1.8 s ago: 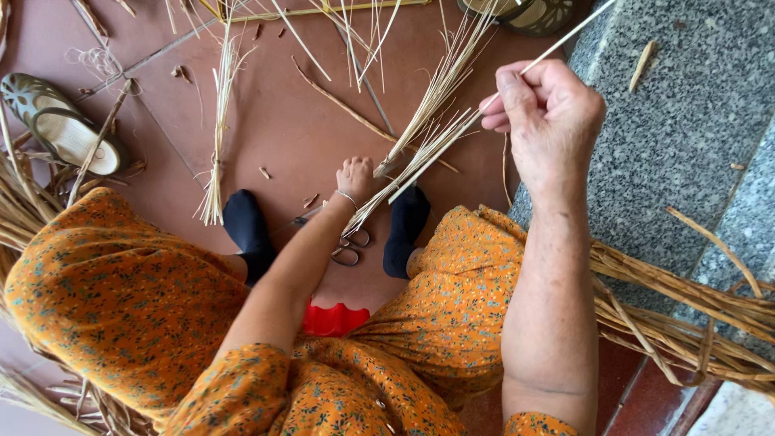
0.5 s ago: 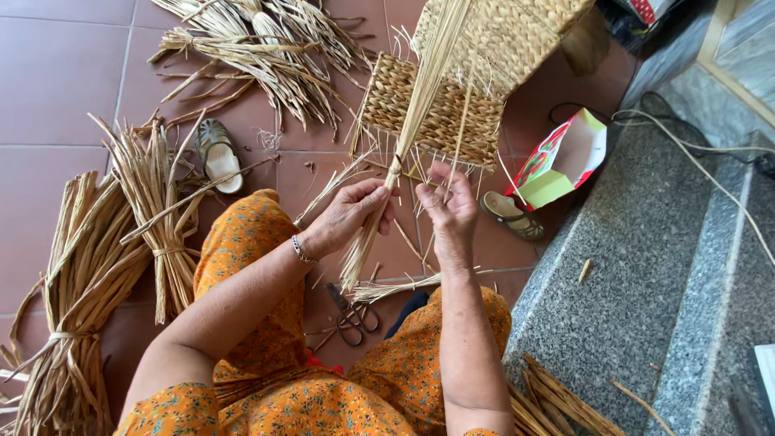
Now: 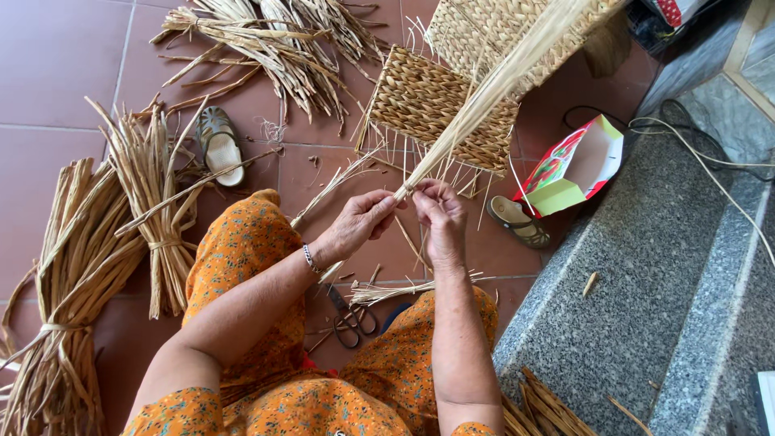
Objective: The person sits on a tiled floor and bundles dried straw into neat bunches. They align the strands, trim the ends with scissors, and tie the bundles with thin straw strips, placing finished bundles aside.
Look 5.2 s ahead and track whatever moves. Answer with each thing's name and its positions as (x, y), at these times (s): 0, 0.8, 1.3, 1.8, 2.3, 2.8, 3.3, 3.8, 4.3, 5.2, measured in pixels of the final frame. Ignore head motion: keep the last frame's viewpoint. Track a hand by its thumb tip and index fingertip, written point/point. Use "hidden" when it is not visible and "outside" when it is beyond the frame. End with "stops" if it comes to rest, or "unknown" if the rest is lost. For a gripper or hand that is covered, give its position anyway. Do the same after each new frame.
long bundle of thin pale straw strips: (466, 121) (436, 101) (427, 130) (425, 135) (443, 132) (446, 139) (448, 120) (442, 131) (486, 159) (525, 219)
left hand: (391, 200)/(404, 208) (377, 187)/(391, 192) (379, 198)/(388, 206) (371, 195)/(377, 183) (393, 193)/(401, 182) (405, 188)/(412, 181) (390, 195)/(396, 197) (383, 196)/(395, 196) (403, 226)/(405, 218) (376, 279)/(374, 267)
right hand: (421, 196)/(423, 193) (403, 192)/(410, 182) (399, 197)/(408, 181) (401, 190)/(391, 200) (402, 190)/(407, 185) (419, 187)/(424, 186) (413, 193)/(408, 204) (414, 196)/(417, 185) (440, 181)/(428, 185) (571, 201)/(555, 203)

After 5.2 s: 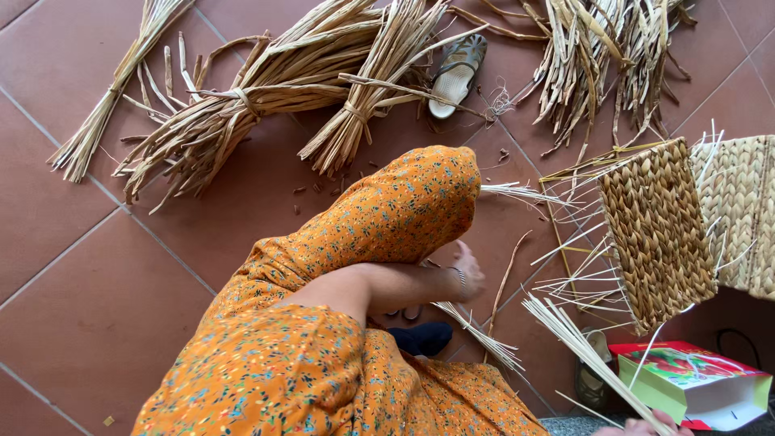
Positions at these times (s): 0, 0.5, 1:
long bundle of thin pale straw strips: (612, 381) (613, 376) (632, 364)
small tied bundle of thick dried stalks: (375, 79) (395, 50) (374, 82)
left hand: (459, 298)/(465, 286) (400, 90)/(400, 88) (332, 148)/(321, 136)
right hand: (689, 431)/(667, 412) (658, 400)/(642, 383) (648, 352)/(626, 347)

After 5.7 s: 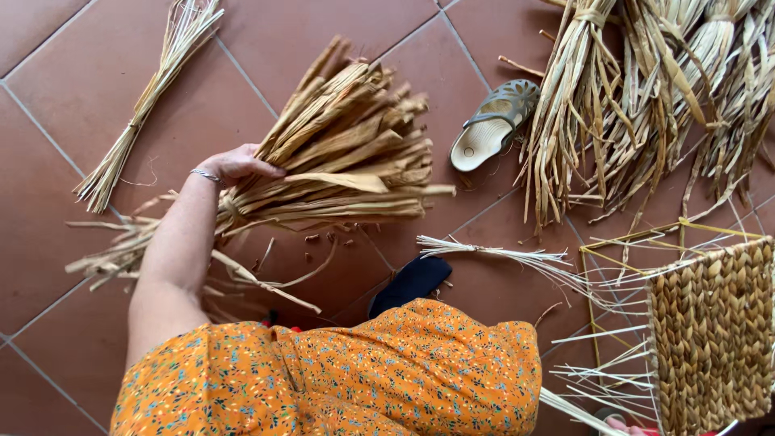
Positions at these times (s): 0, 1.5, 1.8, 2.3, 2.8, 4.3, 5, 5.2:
long bundle of thin pale straw strips: (593, 421) outside outside outside outside outside outside outside
large tied bundle of thick dried stalks: (285, 176) (385, 39) (430, 31) (441, 37) stops
left hand: (287, 172)/(296, 154) outside outside (469, 137)/(473, 136) (599, 427)/(610, 387) (542, 390)/(571, 364) outside outside
right hand: (652, 417)/(631, 414) (641, 431)/(620, 423) outside/(615, 429) outside outside outside outside outside

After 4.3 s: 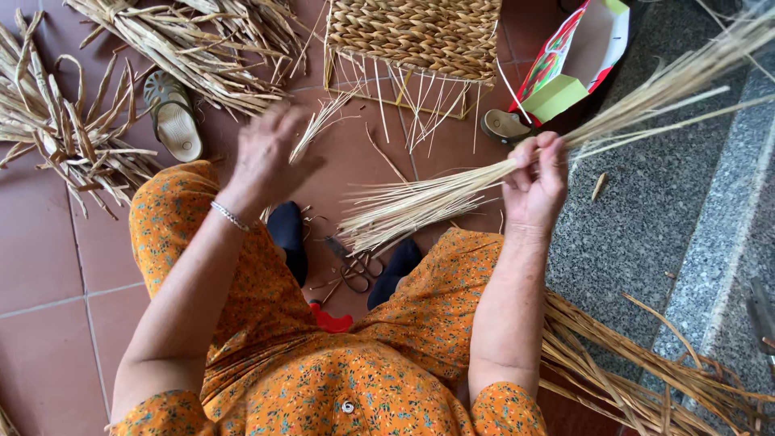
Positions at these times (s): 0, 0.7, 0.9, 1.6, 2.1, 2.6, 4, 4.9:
long bundle of thin pale straw strips: (557, 148) (507, 132) (495, 133) (467, 132) (449, 131) (429, 104) (409, 99) (375, 92)
single thin pale straw strip: hidden hidden hidden hidden (654, 178) (644, 168) (470, 116) (507, 120)
left hand: (329, 158)/(319, 128) (387, 199)/(387, 206) (388, 211)/(389, 202) (378, 197)/(382, 207) (370, 197)/(366, 210) (362, 186)/(367, 197) (365, 189)/(377, 193) (352, 178)/(362, 186)
right hand: (563, 144)/(544, 144) (486, 141)/(478, 136) (476, 139)/(473, 134) (471, 139)/(474, 138) (522, 144)/(533, 149) (503, 142)/(498, 147) (401, 161)/(396, 162) (439, 161)/(416, 155)

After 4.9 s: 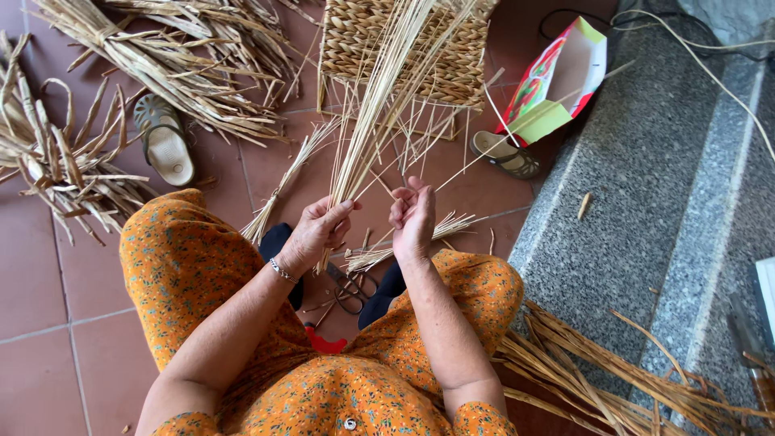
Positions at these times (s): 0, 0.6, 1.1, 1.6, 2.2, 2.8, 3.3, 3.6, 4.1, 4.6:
long bundle of thin pale straw strips: (369, 121) (391, 133) (383, 131) (413, 139) (369, 133) (331, 137) (370, 132) (417, 130) (423, 128) (343, 110)
single thin pale straw strip: (496, 148) (452, 144) (465, 136) (476, 143) (443, 152) (456, 205) hidden hidden hidden hidden
left hand: (347, 205)/(356, 212) (358, 217)/(365, 225) (358, 218)/(359, 224) (363, 224)/(369, 229) (350, 208)/(352, 214) (325, 194)/(331, 197) (344, 203)/(353, 196) (354, 211)/(353, 195) (355, 208)/(367, 213) (334, 192)/(343, 200)
right hand: (431, 186)/(409, 181) (396, 178)/(381, 165) (423, 177)/(419, 175) (417, 172)/(424, 172) (392, 189)/(387, 186) (420, 201)/(419, 203) (414, 180)/(413, 180) (401, 169)/(407, 160) (409, 169)/(404, 170) (448, 172)/(444, 170)

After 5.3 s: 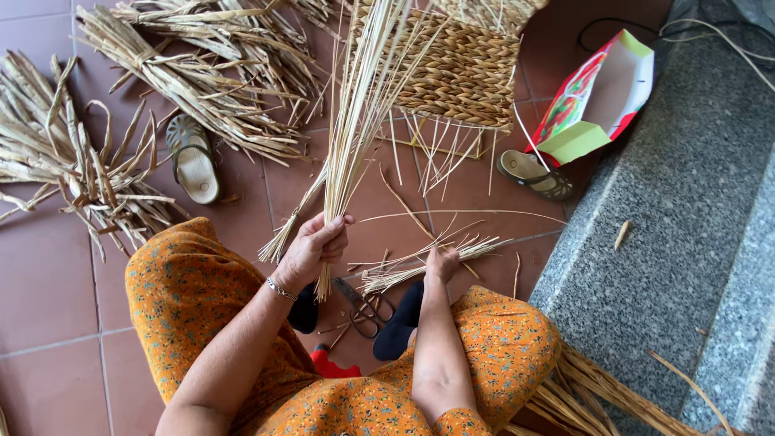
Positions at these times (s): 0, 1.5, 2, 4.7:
long bundle of thin pale straw strips: (351, 133) (335, 197) (288, 207) outside
left hand: (339, 219)/(351, 223) (339, 214)/(327, 227) (308, 175)/(290, 193) outside
right hand: (434, 231)/(443, 231) (478, 329)/(488, 317) outside unknown

